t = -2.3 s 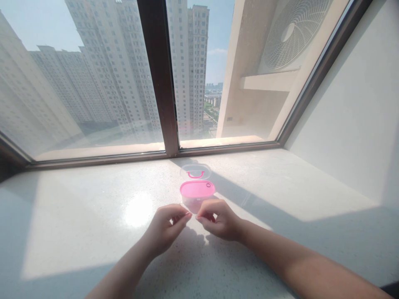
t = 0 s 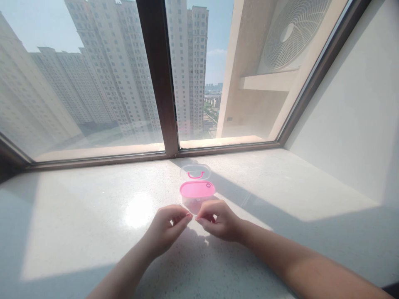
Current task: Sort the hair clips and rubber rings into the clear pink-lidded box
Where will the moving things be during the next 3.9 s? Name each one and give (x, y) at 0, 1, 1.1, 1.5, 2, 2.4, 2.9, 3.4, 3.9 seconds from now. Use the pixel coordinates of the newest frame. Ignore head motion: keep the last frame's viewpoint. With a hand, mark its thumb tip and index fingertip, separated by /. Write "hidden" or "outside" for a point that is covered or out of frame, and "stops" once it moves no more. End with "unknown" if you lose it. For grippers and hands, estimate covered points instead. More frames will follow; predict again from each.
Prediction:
left hand: (191, 216)/(188, 228) (191, 215)/(188, 228) (191, 216)/(188, 229) (191, 216)/(188, 228) (191, 215)/(188, 228) (192, 213)/(191, 223) (191, 213)/(190, 223) (194, 219)/(187, 235) (192, 223)/(180, 235)
right hand: (200, 220)/(201, 225) (199, 220)/(200, 224) (199, 219)/(200, 224) (199, 220)/(200, 225) (199, 215)/(198, 220) (198, 215)/(198, 221) (198, 215)/(198, 220) (197, 221)/(200, 228) (198, 225)/(200, 234)

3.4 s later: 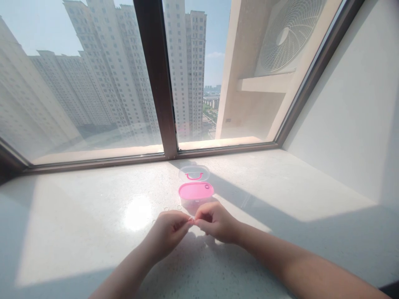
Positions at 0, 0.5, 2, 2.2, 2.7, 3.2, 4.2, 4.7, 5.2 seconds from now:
small pale rubber ring: (193, 221) (192, 224) (193, 226) (195, 227) (194, 222) (193, 218) (192, 218) (191, 218) (198, 201)
left hand: (192, 221)/(186, 237) (191, 225)/(179, 237) (192, 229)/(182, 243) (194, 229)/(184, 244) (191, 224)/(191, 229) (193, 222)/(192, 228) (188, 219)/(192, 221) (187, 220)/(193, 221) (187, 218)/(192, 214)
right hand: (196, 223)/(199, 229) (197, 227)/(199, 236) (198, 226)/(195, 230) (198, 228)/(196, 231) (197, 225)/(196, 228) (196, 223)/(189, 221) (195, 222)/(195, 222) (193, 224)/(194, 223) (204, 205)/(205, 208)

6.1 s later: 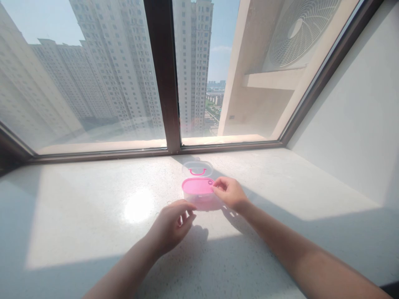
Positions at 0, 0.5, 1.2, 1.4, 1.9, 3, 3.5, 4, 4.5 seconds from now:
thin translucent rubber ring: (169, 202) (169, 202) (169, 202) (169, 202) (169, 202) hidden hidden (170, 202) (194, 211)
left hand: (191, 216)/(197, 213) (191, 216)/(197, 213) (174, 197)/(177, 201) (168, 202)/(167, 209) (160, 232)/(163, 233) (169, 205)/(171, 211) (167, 203)/(168, 209) (165, 203)/(170, 204) (195, 211)/(191, 211)
right hand: (213, 188)/(214, 190) (213, 190)/(213, 191) (216, 194)/(212, 195) (209, 211)/(204, 213) (204, 223)/(202, 229) (203, 223)/(202, 229) (203, 223)/(202, 228) (203, 223)/(202, 229) (195, 228)/(194, 224)

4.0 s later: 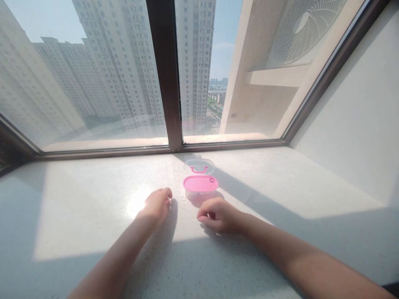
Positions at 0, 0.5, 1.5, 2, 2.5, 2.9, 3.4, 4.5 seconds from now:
thin translucent rubber ring: (171, 199) (195, 208) (197, 209) (197, 208) (195, 209) (195, 209) (196, 210) (194, 204)
left hand: (166, 200)/(171, 201) (196, 208)/(192, 208) (197, 210)/(198, 214) (195, 210)/(193, 218) (196, 210)/(194, 219) (196, 210)/(193, 219) (196, 211)/(195, 219) (196, 204)/(194, 210)
right hand: (204, 220)/(203, 225) (196, 225)/(195, 221) (201, 212)/(200, 219) (200, 205)/(202, 212) (198, 211)/(199, 219) (197, 210)/(198, 216) (197, 220)/(199, 226) (196, 216)/(192, 217)

